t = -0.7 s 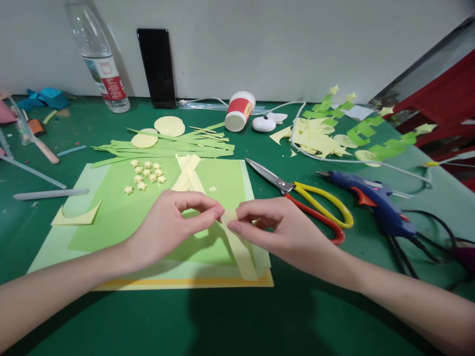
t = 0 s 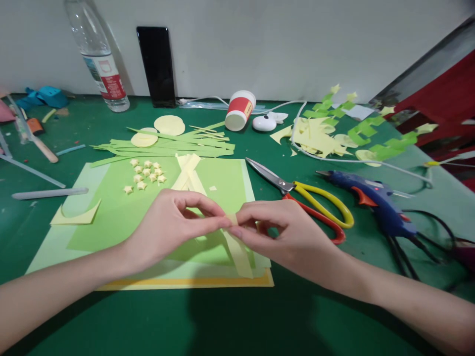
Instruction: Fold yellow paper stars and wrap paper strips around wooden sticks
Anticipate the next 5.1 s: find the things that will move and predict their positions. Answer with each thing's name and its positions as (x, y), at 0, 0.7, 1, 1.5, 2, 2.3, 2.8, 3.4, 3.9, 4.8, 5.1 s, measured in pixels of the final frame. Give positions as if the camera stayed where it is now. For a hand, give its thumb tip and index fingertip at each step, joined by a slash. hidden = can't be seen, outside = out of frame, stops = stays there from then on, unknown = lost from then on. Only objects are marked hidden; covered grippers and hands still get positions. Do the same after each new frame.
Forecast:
pale yellow paper strip: (237, 247) (233, 253) (229, 258) (230, 262) (227, 257) (232, 256) (226, 278) (231, 264) (224, 284) (226, 293) (240, 293)
left hand: (233, 223)/(228, 225) (228, 235)/(226, 231) (242, 239)/(223, 243) (236, 237)/(230, 245) (228, 233)/(230, 235) (231, 233)/(228, 240) (238, 246)/(229, 249) (237, 231)/(237, 236) (240, 252)/(230, 253) (241, 260)/(234, 257) (243, 244)/(247, 254)
right hand: (228, 227)/(239, 244) (232, 238)/(232, 244) (235, 238)/(236, 245) (237, 234)/(235, 241) (230, 229)/(230, 237) (241, 220)/(236, 229) (232, 235)/(232, 246) (232, 224)/(232, 233) (233, 236)/(232, 244) (234, 236)/(236, 247) (235, 228)/(236, 239)

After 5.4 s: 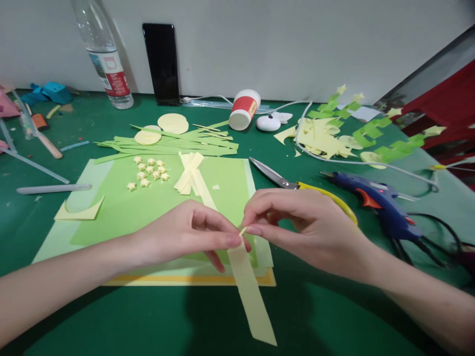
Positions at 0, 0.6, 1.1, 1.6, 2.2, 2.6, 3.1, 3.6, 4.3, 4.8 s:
pale yellow paper strip: (249, 287) (242, 287) (250, 289) (236, 293) (234, 283) (236, 269) (232, 266) (242, 251) (251, 239) (243, 211)
left hand: (247, 243)/(258, 259) (246, 252)/(245, 247) (246, 243)/(257, 267) (248, 273)/(238, 257) (255, 263)/(253, 266) (257, 258)/(257, 265) (251, 269)/(246, 258) (254, 260)/(250, 262) (255, 250)/(266, 266) (242, 224)/(255, 235)
right hand: (243, 225)/(245, 234) (242, 229)/(244, 239) (247, 225)/(249, 235) (241, 244)/(241, 249) (249, 249)/(246, 252) (247, 234)/(247, 242) (251, 244)/(254, 251) (251, 245)/(250, 245) (250, 236)/(256, 243) (243, 218)/(244, 234)

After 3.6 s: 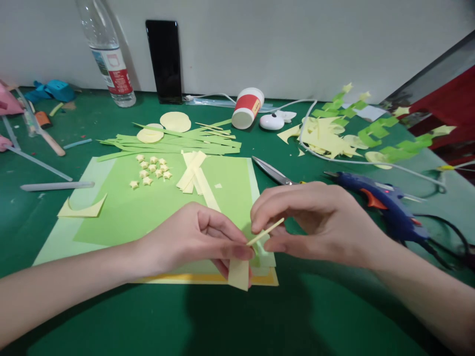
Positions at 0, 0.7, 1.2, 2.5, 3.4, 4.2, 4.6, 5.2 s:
pale yellow paper strip: (246, 249) (256, 238) (247, 210) (245, 234) (229, 212) (236, 214) (238, 211) (239, 210)
left hand: (259, 259)/(254, 261) (260, 249)/(271, 264) (247, 222)/(260, 234) (253, 260)/(263, 250) (241, 227)/(244, 229) (227, 194)/(228, 199) (227, 183)/(236, 185) (221, 183)/(240, 190)
right hand: (256, 244)/(254, 244) (255, 235)/(260, 242) (247, 217)/(248, 232) (242, 263)/(247, 282) (237, 237)/(235, 251) (243, 237)/(247, 259) (246, 233)/(251, 262) (253, 238)/(260, 277)

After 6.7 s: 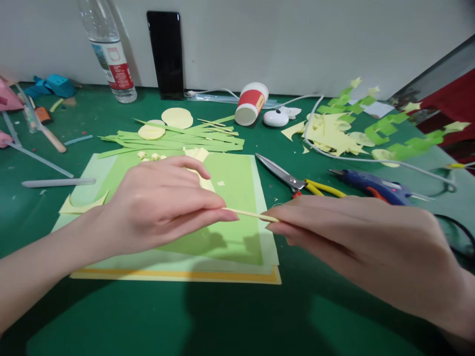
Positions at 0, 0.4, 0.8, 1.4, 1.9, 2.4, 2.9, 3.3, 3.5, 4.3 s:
pale yellow paper strip: (247, 214) (253, 211) (254, 218) (264, 209) (265, 209) (267, 207) (258, 228) (255, 222) (260, 222) (268, 214)
left hand: (235, 218)/(218, 228) (231, 218)/(233, 226) (233, 217)/(231, 230) (229, 210)/(234, 220) (227, 212)/(238, 209) (225, 202)/(226, 201) (232, 220)/(234, 226) (220, 227)/(224, 224) (223, 221)/(223, 223) (227, 202)/(224, 233)
right hand: (280, 225)/(281, 241) (292, 219)/(285, 235) (286, 230)/(313, 252) (308, 221)/(318, 246) (309, 222)/(316, 244) (315, 220)/(303, 238) (277, 233)/(313, 272) (285, 230)/(315, 260) (292, 227)/(319, 257) (307, 229)/(356, 264)

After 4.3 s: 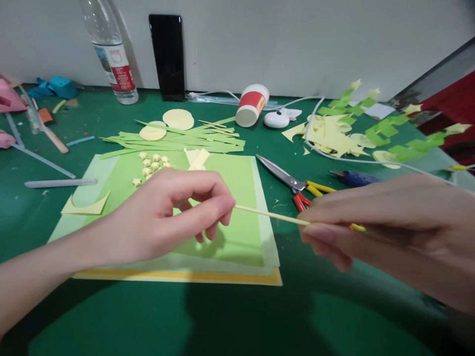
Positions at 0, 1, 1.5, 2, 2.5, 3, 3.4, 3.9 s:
pale yellow paper strip: (269, 215) (273, 221) (258, 240) (258, 236) (269, 225) (260, 231) (237, 237) (244, 228)
left hand: (228, 203)/(225, 233) (240, 217)/(216, 236) (236, 249)/(247, 236) (237, 243)/(234, 245) (235, 233)/(223, 234) (235, 210)/(231, 206) (245, 245)/(242, 247) (244, 232)/(243, 249)
right hand: (308, 230)/(357, 265) (312, 233)/(333, 255) (264, 248)/(298, 278) (284, 239)/(322, 268) (300, 229)/(342, 264) (291, 232)/(326, 262) (249, 245)/(269, 265) (260, 218)/(270, 259)

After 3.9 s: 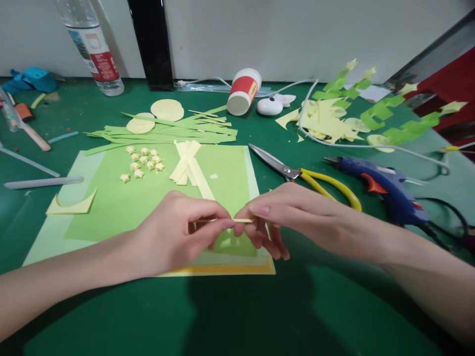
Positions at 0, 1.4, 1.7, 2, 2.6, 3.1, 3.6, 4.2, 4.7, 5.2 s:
pale yellow paper strip: (232, 221) (216, 213) (213, 211) (215, 212) (213, 211) (213, 209) (215, 210) (211, 206) stops
blue hot glue gun: (381, 180) (381, 180) (381, 180) (381, 180) (381, 180) (381, 180) (381, 180) (381, 180) (381, 180) (392, 171)
left hand: (231, 225)/(231, 242) (231, 219)/(237, 220) (225, 217)/(231, 222) (226, 218)/(231, 219) (230, 215)/(230, 221) (229, 214)/(229, 221) (229, 214)/(234, 218) (226, 209)/(225, 216) stops
right hand: (246, 210)/(257, 251) (252, 218)/(243, 234) (239, 216)/(234, 224) (234, 210)/(233, 220) (229, 216)/(230, 219) (231, 216)/(232, 218) (232, 211)/(234, 216) (229, 209)/(230, 211) (307, 177)/(298, 176) (374, 181)/(376, 175)

